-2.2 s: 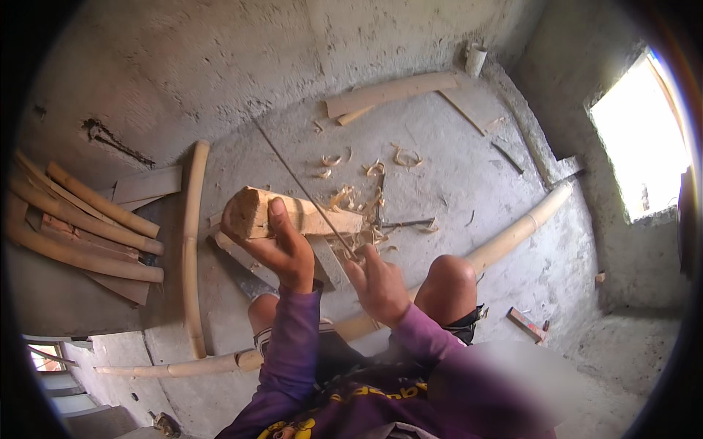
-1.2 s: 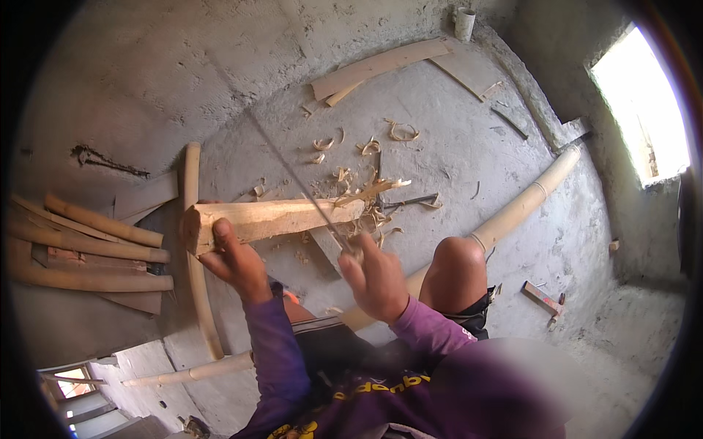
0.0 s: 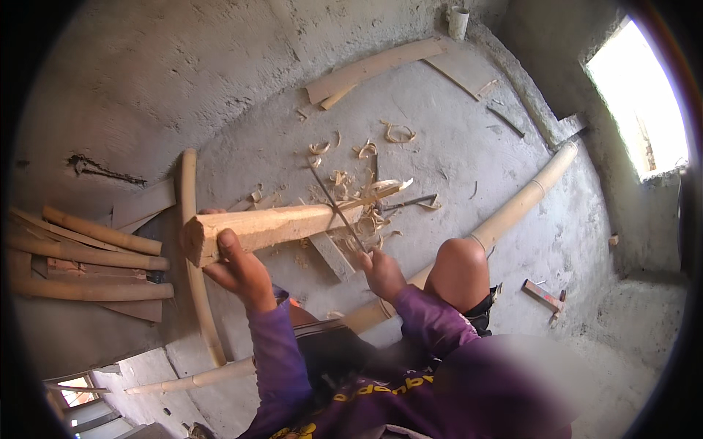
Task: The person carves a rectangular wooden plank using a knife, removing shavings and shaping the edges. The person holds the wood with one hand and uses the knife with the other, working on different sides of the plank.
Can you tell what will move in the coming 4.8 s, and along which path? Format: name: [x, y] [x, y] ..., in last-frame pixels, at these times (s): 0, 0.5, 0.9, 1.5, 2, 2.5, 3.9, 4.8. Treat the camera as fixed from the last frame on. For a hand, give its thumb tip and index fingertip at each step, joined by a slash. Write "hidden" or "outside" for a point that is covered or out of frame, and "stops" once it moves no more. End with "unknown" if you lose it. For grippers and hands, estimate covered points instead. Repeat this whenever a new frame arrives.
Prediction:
rectangular wooden plank: [277, 225] [275, 222] [271, 222] [281, 221] [276, 211] [274, 212] [261, 206] [259, 217]
long-bladed knife: [342, 216] [334, 208] [319, 202] [340, 213] [343, 236] [340, 239] [308, 195] [292, 221]
left hand: [221, 234]/[201, 215] [214, 229]/[202, 215] [214, 229]/[200, 215] [205, 225]/[200, 206] [189, 204]/[197, 188] [179, 205]/[193, 187] [174, 218]/[182, 184] [205, 213]/[188, 209]
right hand: [354, 256]/[365, 256] [358, 252]/[368, 251] [352, 253]/[359, 249] [358, 249]/[359, 255] [344, 256]/[356, 250] [342, 251]/[352, 243] [347, 257]/[360, 253] [334, 273]/[340, 264]

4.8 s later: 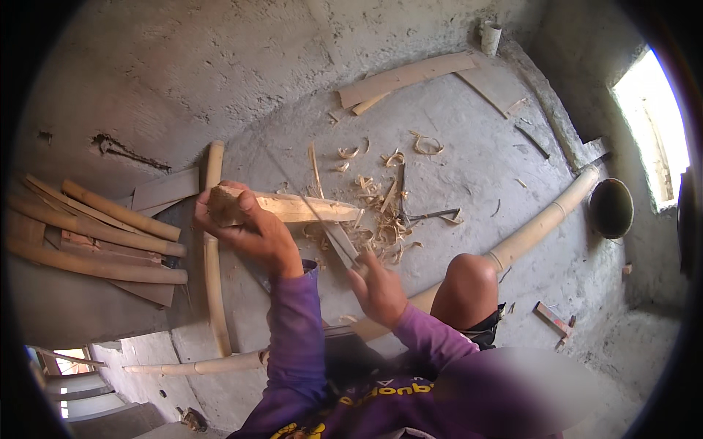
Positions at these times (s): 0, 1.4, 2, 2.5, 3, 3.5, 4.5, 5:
rectangular wooden plank: [288, 209] [278, 209] [277, 202] [281, 202] [271, 205] [277, 195] stops
long-bladed knife: [317, 217] [321, 208] [312, 177] [318, 184] [344, 205] [340, 206] [299, 148] [306, 144]
left hand: [235, 199]/[217, 194] [229, 190]/[206, 188] [224, 181]/[205, 180] [225, 180]/[207, 179] [206, 197]/[186, 186] [248, 166]/[229, 173] [242, 171]/[225, 177] [241, 166]/[225, 170]
right hand: [354, 272]/[360, 264] [346, 251]/[358, 244] [349, 247]/[359, 248] [351, 239]/[357, 240] [360, 240]/[362, 251] [349, 244]/[360, 240] [345, 246]/[353, 241] [348, 239]/[356, 238]

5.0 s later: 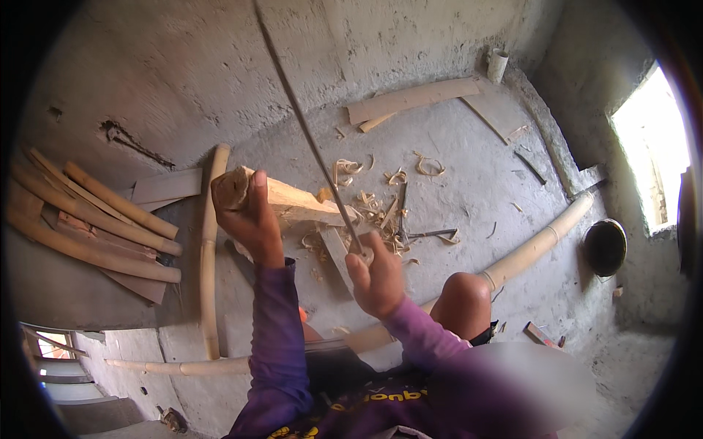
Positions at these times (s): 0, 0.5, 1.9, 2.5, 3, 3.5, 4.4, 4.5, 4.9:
rectangular wooden plank: [290, 201] [283, 202] [300, 186] [287, 199] [282, 200] [291, 205] [303, 209] stops
long-bladed knife: [319, 159] [326, 216] [349, 225] [336, 214] [336, 199] [307, 194] [328, 215] [331, 213] [331, 224]
left hand: [259, 173]/[242, 175] [240, 175]/[231, 175] [271, 156]/[255, 158] [237, 169]/[228, 170] [237, 173]/[226, 173] [261, 193]/[248, 178] [288, 203]/[263, 190] [285, 208]/[263, 193] [267, 208]/[249, 193]
right hand: [353, 254]/[359, 254] [341, 253]/[351, 253] [353, 247]/[362, 249] [347, 250]/[352, 261] [352, 250]/[355, 257] [344, 267]/[355, 263] [353, 269]/[365, 269] [356, 269]/[362, 276] [352, 261]/[361, 267]

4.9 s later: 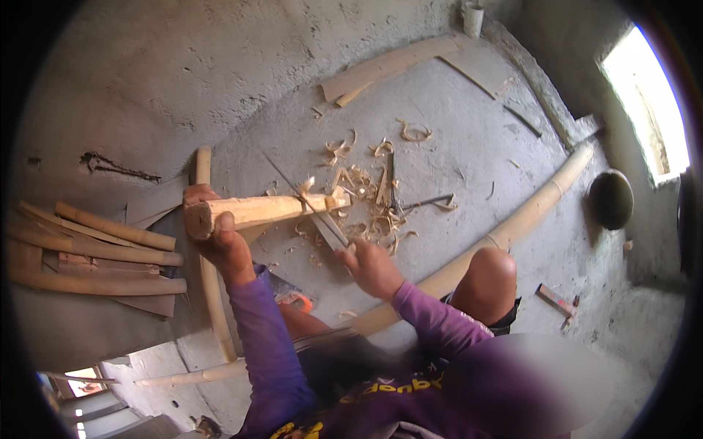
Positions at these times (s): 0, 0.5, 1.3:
rectangular wooden plank: [270, 209] [268, 212] [247, 219]
long-bladed knife: [313, 211] [325, 203] [380, 183]
left hand: [230, 213]/[215, 200] [226, 218]/[213, 208] [184, 253]/[161, 260]
right hand: [341, 246]/[352, 250] [340, 252]/[349, 245] [382, 215]/[391, 222]

